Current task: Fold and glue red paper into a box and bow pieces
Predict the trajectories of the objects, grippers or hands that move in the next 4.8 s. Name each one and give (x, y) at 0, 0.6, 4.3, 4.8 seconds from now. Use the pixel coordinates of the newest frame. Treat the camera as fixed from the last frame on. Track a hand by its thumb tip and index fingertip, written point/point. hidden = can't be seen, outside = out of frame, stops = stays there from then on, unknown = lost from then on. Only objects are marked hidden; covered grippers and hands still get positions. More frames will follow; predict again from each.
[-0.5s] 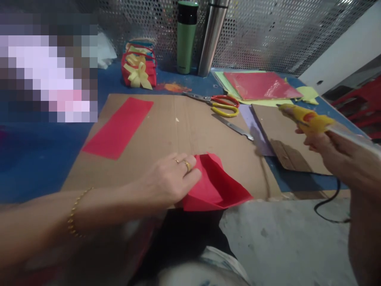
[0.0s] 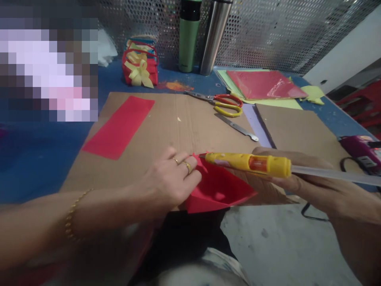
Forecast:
yellow hot glue gun: (256, 164) (238, 164) (242, 166) (297, 149)
left hand: (198, 181)/(191, 181) (196, 183)/(193, 179) (192, 173)/(193, 170) (191, 173)/(193, 171)
right hand: (267, 171)/(260, 184) (244, 173)/(241, 179) (261, 174)/(253, 185) unknown

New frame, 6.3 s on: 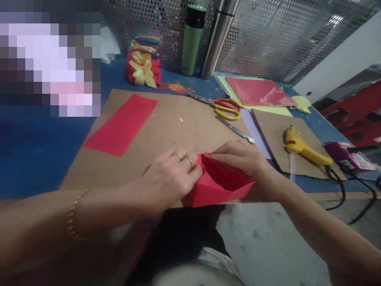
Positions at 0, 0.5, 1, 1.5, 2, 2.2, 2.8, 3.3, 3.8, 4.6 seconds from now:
folded red paper box: (219, 183) (218, 183) (216, 183) (216, 183) (217, 182) (217, 182) (217, 180) (217, 179) (212, 183) (194, 154)
left hand: (193, 170)/(195, 169) (193, 171)/(195, 169) (193, 171)/(194, 169) (193, 171)/(194, 170) (196, 168)/(197, 165) (197, 168)/(197, 167) (195, 168)/(201, 163) (194, 167)/(199, 167) (193, 158)/(204, 151) (193, 137)/(187, 137)
right hand: (217, 192)/(203, 160) (214, 185)/(201, 163) (213, 177)/(201, 165) (212, 179)/(200, 164) (213, 173)/(201, 165) (211, 169)/(200, 163) (226, 158)/(215, 161) (215, 161)/(210, 158) (214, 155)/(216, 156) unknown

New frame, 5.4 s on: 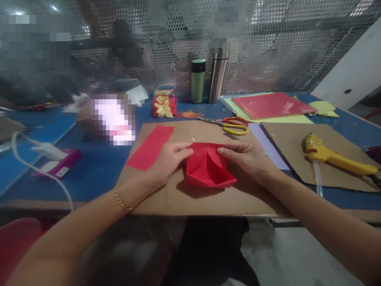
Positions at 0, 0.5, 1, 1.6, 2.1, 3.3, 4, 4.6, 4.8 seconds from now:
folded red paper box: (208, 166) (208, 167) (208, 168) (208, 168) (207, 168) (204, 171) (204, 175) (203, 177) (204, 181)
left hand: (199, 152)/(202, 149) (198, 153)/(198, 154) (197, 152)/(202, 147) (194, 151)/(199, 146) (195, 148)/(196, 151) (200, 151)/(199, 149) (202, 154)/(203, 153) (202, 156)/(200, 163) (204, 159)/(200, 165)

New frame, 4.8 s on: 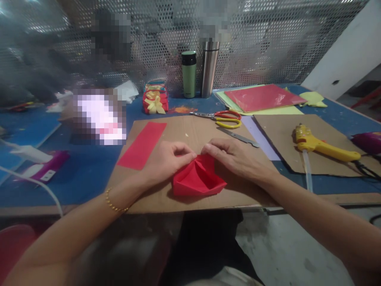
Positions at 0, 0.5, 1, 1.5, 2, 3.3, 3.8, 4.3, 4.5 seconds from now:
folded red paper box: (198, 176) (198, 178) (203, 181) (203, 173) (204, 175) (200, 178) (201, 179) (204, 171) (204, 173)
right hand: (202, 147)/(208, 160) (200, 156)/(213, 165) (193, 159)/(207, 169) (203, 152)/(212, 163) (201, 154)/(211, 164) (199, 152)/(207, 165) (198, 155)/(204, 166) (204, 152)/(210, 161) (202, 156)/(206, 163)

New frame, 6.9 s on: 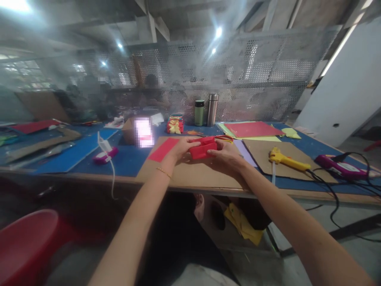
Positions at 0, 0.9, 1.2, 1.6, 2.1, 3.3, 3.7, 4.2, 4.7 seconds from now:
folded red paper box: (202, 148) (203, 142) (204, 143) (201, 143) (203, 145) (202, 148) (199, 146) (198, 140) (193, 137)
left hand: (203, 143)/(205, 142) (200, 142)/(198, 141) (203, 143)/(202, 140) (202, 145)/(201, 142) (205, 146)/(204, 142) (207, 149)/(209, 143) (201, 143)/(200, 141) (199, 139)/(198, 138) (194, 136)/(194, 136)
right hand: (206, 152)/(205, 144) (207, 144)/(208, 143) (208, 145)/(209, 145) (210, 143)/(210, 142) (211, 144)/(207, 145) (208, 144)/(205, 146) (209, 142)/(203, 142) (203, 148)/(206, 150) (214, 134)/(214, 144)

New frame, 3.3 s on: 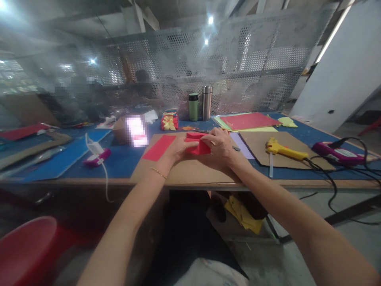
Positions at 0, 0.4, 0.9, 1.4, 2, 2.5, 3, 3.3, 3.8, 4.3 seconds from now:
folded red paper box: (197, 144) (193, 142) (192, 136) (188, 133) (192, 138) (193, 142) (200, 143) (200, 144) (204, 139) (203, 142)
left hand: (202, 145)/(204, 138) (196, 138)/(195, 137) (193, 135)/(192, 134) (188, 132)/(188, 132) (193, 136)/(192, 134) (196, 138)/(194, 136) (201, 141)/(201, 138) (197, 140)/(197, 142) (199, 144)/(200, 144) (201, 144)/(201, 140)
right hand: (203, 139)/(200, 142) (204, 137)/(198, 137) (198, 144)/(201, 145) (208, 129)/(209, 139) (207, 131)/(209, 136) (207, 134)/(207, 140) (200, 144)/(201, 141) (203, 139)/(205, 142) unknown

